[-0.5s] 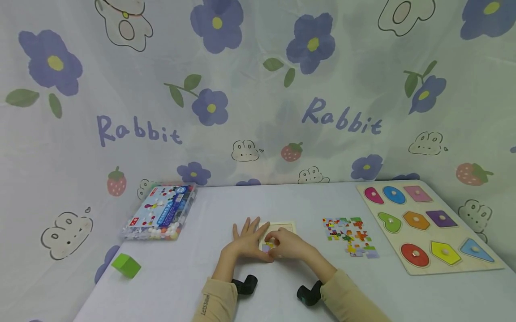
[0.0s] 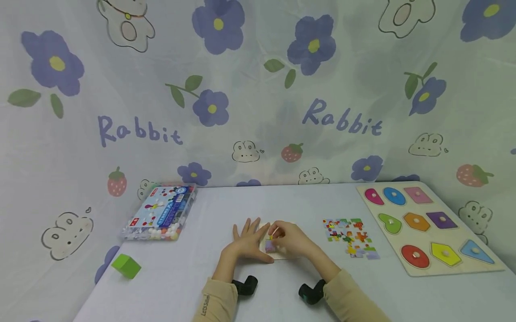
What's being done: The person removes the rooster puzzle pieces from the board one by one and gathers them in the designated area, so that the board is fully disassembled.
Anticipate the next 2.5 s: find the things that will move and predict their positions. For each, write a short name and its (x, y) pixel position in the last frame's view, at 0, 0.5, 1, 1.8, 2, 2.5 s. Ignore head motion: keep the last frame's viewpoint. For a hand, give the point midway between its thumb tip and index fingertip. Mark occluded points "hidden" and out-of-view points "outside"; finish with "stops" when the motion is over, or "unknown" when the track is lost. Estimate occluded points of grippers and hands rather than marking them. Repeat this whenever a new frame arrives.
purple and yellow jigsaw piece: (272, 244) (294, 225) (315, 224) (336, 247) stops
right hand: (268, 240) (291, 222) (313, 221) (332, 243) stops

